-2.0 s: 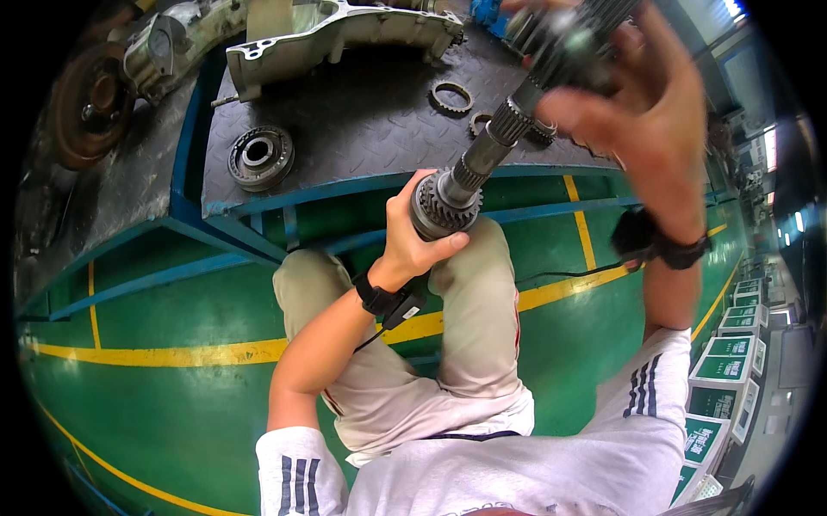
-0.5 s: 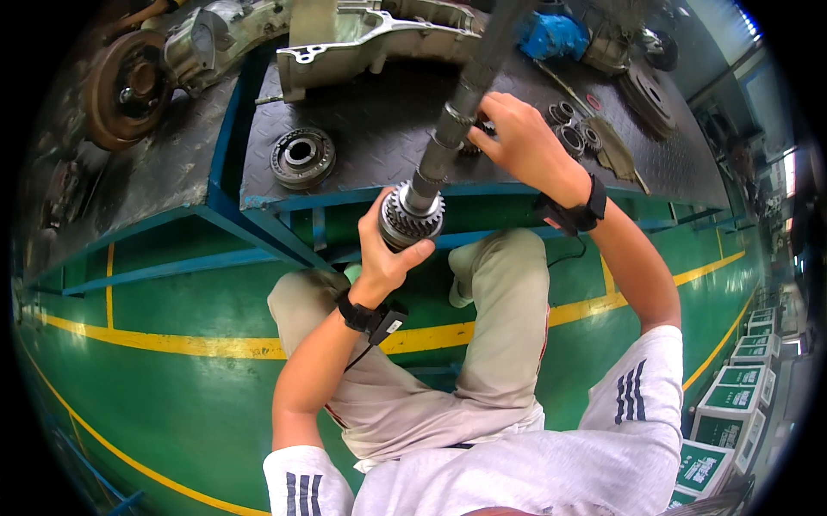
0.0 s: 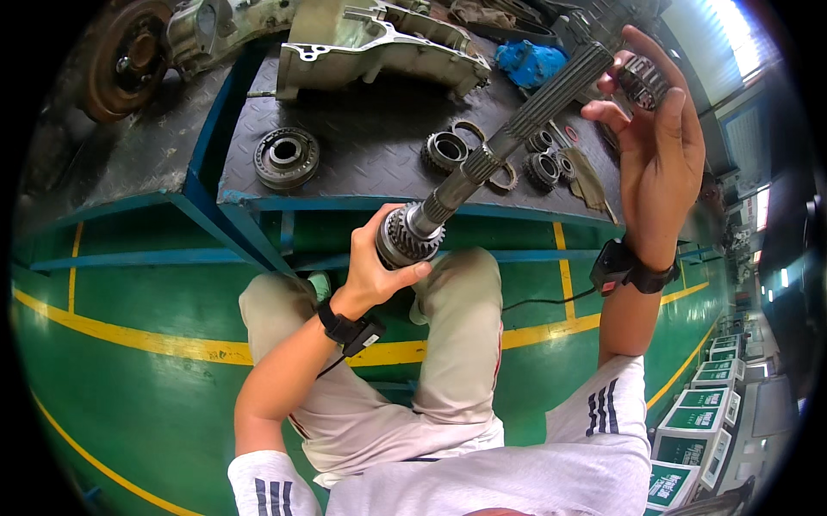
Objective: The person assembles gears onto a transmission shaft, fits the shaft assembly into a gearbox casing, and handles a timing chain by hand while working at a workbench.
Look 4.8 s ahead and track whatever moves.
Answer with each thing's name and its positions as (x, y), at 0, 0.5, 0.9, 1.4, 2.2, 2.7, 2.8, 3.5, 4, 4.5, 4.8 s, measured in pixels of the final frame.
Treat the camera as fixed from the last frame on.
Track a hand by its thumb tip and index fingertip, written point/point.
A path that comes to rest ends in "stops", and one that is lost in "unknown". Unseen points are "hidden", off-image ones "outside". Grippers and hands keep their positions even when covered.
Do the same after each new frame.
splined transmission shaft: (485, 161) (484, 147) (490, 144) (460, 129) (501, 166) (531, 184) (530, 185) (478, 131) (442, 132) (456, 138) (478, 140)
dark helical gear: (446, 151) (446, 151) (446, 151) (446, 151) (659, 81) (445, 220) (444, 224) (417, 207) (412, 196) (418, 199) (428, 202)
needle roller bearing: (641, 81) (580, 36) (442, 192) (405, 197) (424, 223) hidden hidden hidden hidden hidden hidden
brass synchronizer ring: (469, 134) (469, 134) (469, 134) (469, 134) (469, 134) (469, 134) (469, 134) (469, 134) (469, 130) (624, 61) (546, 44)
left hand: (429, 269)/(415, 213) (435, 255)/(419, 208) (440, 252)/(424, 194) (415, 252)/(393, 191) (429, 270)/(414, 208) (448, 271)/(429, 203) (450, 274)/(431, 205) (429, 255)/(410, 195) (425, 243)/(408, 191) (430, 246)/(412, 187) (438, 247)/(420, 198)
right hand: (688, 93)/(635, 40) (600, 40)/(598, 15) (479, 167)/(471, 162) (462, 157)/(475, 139) (692, 120)/(657, 52) (455, 260)/(452, 160) (449, 268)/(447, 164) (506, 179)/(508, 167) (453, 144)/(471, 115) (665, 52)/outside (590, 47)/outside

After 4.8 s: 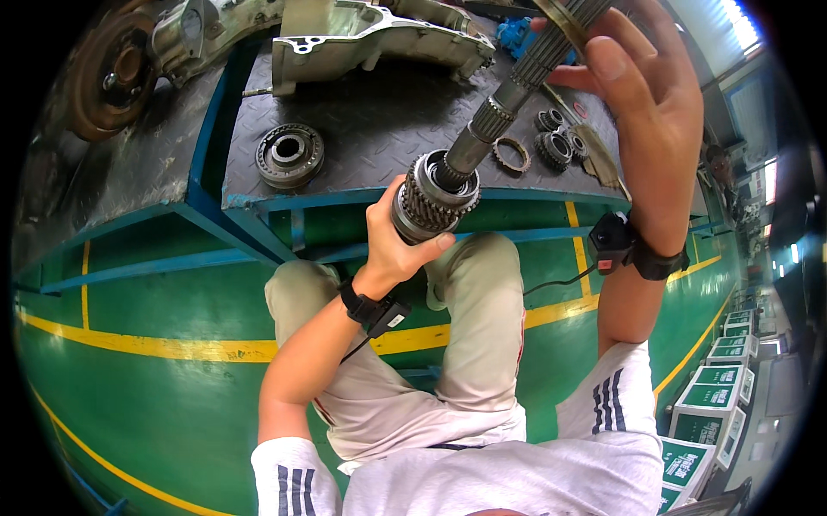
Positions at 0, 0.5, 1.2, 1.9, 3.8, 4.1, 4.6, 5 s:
splined transmission shaft: (488, 123) (474, 124) (509, 142) (487, 132) (424, 159) (391, 148) (417, 132) (490, 167)
dark helical gear: (441, 190) (436, 194) (449, 210) (443, 205) (337, 253) (326, 249) (358, 232) (410, 231)
brass synchronizer ring: (563, 23) (728, 26) (489, 167) (452, 187) (347, 238) (333, 231) (366, 213) (427, 219)
large round synchronizer hub: (289, 155) (289, 155) (289, 155) (289, 155) (299, 150) (306, 146) (525, 66) (627, 78)
left hand: (454, 236)/(432, 185) (449, 241)/(432, 186) (459, 257)/(441, 195) (458, 246)/(435, 179) (378, 295)/(347, 223) (369, 285)/(342, 224) (386, 273)/(370, 211) (424, 271)/(406, 213)

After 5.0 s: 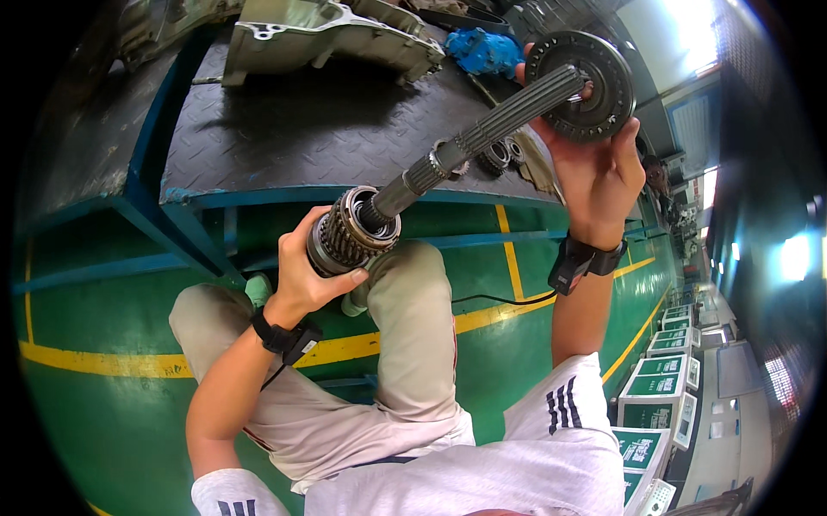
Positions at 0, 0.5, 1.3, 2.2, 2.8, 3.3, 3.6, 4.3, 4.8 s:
splined transmission shaft: (433, 168) (450, 178) (456, 177) (458, 159) (455, 157) (457, 146) (464, 153) (450, 133) (408, 126)
dark helical gear: (351, 230) (378, 228) (380, 228) (387, 211) (396, 199) (392, 198) (394, 202) (377, 197) (361, 196)
brass synchronizer ring: (370, 218) (398, 215) (399, 216) (409, 195) (418, 184) (411, 184) (410, 189) hidden hidden
large round synchronizer hub: (579, 86) (591, 101) (600, 104) (479, 133) (463, 140) (402, 175) (391, 189) (371, 183) (374, 162)
left hand: (364, 272)/(346, 213) (388, 269)/(374, 214) (390, 271)/(377, 213) (396, 260)/(379, 200) (402, 254)/(377, 195) (398, 252)/(373, 195) (398, 259)/(380, 195) (394, 240)/(375, 186) (373, 228)/(369, 186)
right hand: (644, 116)/(580, 59) (641, 131)/(601, 86) (640, 157)/(613, 94) (498, 199)/(514, 136) (486, 191)/(510, 138) (438, 225)/(466, 157) (429, 237)/(452, 156) (408, 232)/(430, 132) (517, 151)/(501, 107)

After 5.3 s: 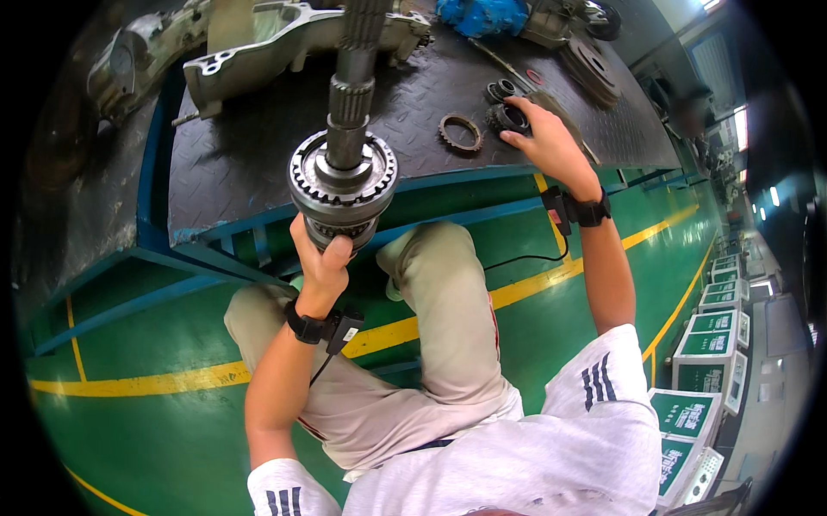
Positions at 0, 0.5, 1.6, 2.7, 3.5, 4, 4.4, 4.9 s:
splined transmission shaft: (348, 123) (343, 127) (386, 138) (447, 144) (440, 135) (441, 127) (444, 131) (461, 132)
large round synchronizer hub: (342, 175) (340, 179) (369, 194) (400, 200) (404, 190) (409, 184) (409, 187) (422, 187)
brass synchronizer ring: (460, 134) (460, 134) (460, 134) (409, 189) (408, 178) (415, 174) (413, 176) (427, 178)
needle roller bearing: (499, 92) (499, 92) (499, 92) (499, 92) (499, 92) (506, 87) (638, 18) outside
left hand: (340, 242)/(329, 196) (340, 240)/(334, 194) (363, 256)/(355, 199) (399, 262)/(385, 181) (399, 254)/(384, 186) (404, 246)/(389, 186) (402, 251)/(392, 189) (414, 243)/(404, 185)
right hand: (508, 130)/(509, 102) (497, 136)/(508, 101) (492, 91)/(506, 85) (422, 210)/(429, 65) (516, 79)/(525, 71) (495, 87)/(505, 76) (618, 36)/outside (597, 8)/outside

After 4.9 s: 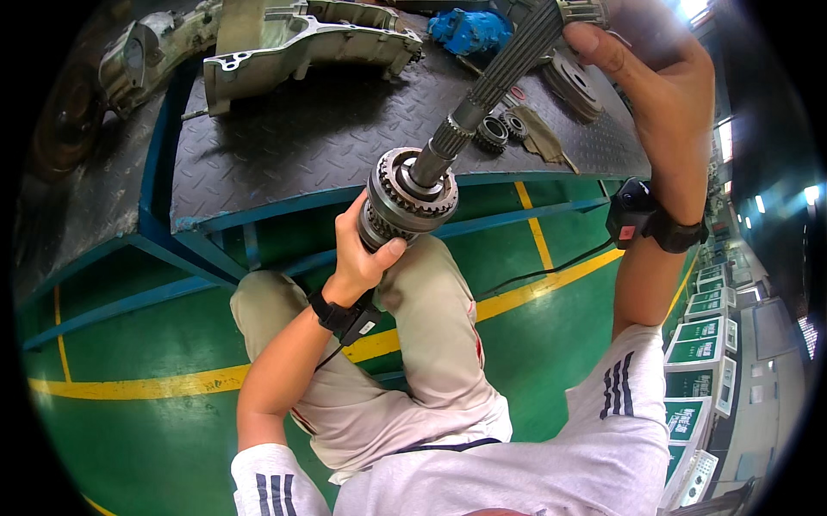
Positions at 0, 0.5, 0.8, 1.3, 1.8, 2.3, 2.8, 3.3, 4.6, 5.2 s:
splined transmission shaft: (450, 139) (458, 145) (452, 138) (441, 136) (460, 137) (474, 142) (478, 143) (469, 116) (465, 132) (468, 127)
large round synchronizer hub: (412, 190) (419, 193) (416, 191) (406, 191) (419, 191) (429, 195) (430, 194) (415, 182) (418, 179) (417, 187)
brass synchronizer ring: (417, 181) (425, 184) (422, 180) (411, 181) (428, 179) (443, 181) (449, 180) (443, 163) hidden hidden
needle roller bearing: (581, 12) (471, 131) (428, 169) (420, 168) (436, 169) (446, 175) (447, 173) (426, 161) hidden hidden
toothed steel gear: (490, 134) (490, 134) (490, 134) (493, 133) (526, 121) (615, 45) (606, 3) (443, 123) (443, 158) (452, 150)
right hand: (568, 24)/(600, 15) (583, 56)/outside (550, 79)/(536, 29) (487, 149)/(488, 108) (521, 129)/(522, 96) (658, 59)/outside (663, 45)/(632, 13) (449, 172)/(490, 122) (411, 240)/(440, 103) (415, 249)/(448, 108)

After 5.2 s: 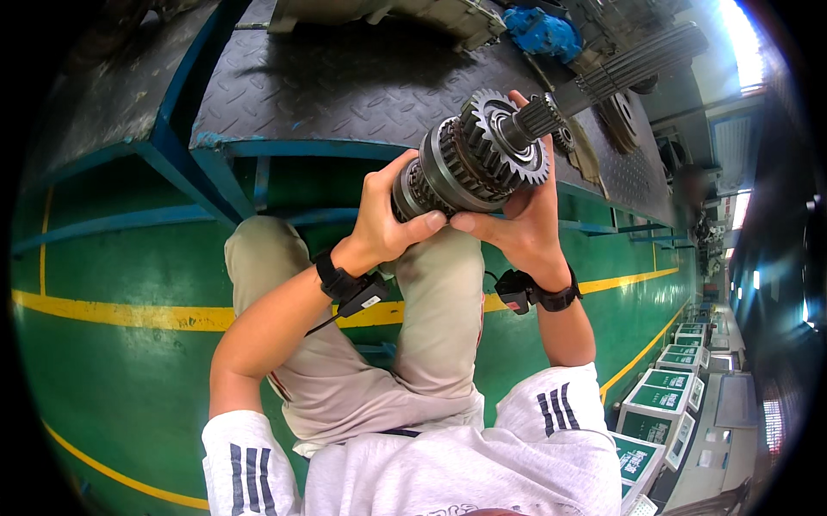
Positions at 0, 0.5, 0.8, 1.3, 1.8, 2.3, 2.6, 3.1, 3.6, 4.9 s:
splined transmission shaft: (530, 123) (482, 120) (445, 117) (456, 113) (477, 123) (499, 134) (515, 152) (515, 135) (536, 161) (449, 35)
large round synchronizer hub: (463, 165) (439, 176) (404, 173) (420, 166) (432, 170) (446, 176) (454, 185) (453, 180) (463, 186) (428, 29)
toothed steel gear: (504, 139) (453, 142) (426, 141) (440, 133) (455, 143) (470, 155) (484, 167) (483, 156) (500, 173) (461, 39)
steel ball bearing: (534, 107) (534, 107) (534, 107) (524, 104) (642, 101) (702, 95) (733, 97) (496, 145) (511, 165) (476, 44)
left hand: (446, 219)/(438, 165) (423, 216)/(417, 165) (394, 214)/(392, 169) (401, 209)/(404, 171) unknown
right hand: (450, 225)/(514, 99) (431, 236)/(472, 117) (515, 152)/(520, 107) (511, 110)/(518, 93) (671, 120)/(624, 71) (723, 131)/(709, 53) (752, 126)/(727, 69) (684, 147)/(713, 69) (569, 188)/(594, 152) (480, 65)/(498, 64)

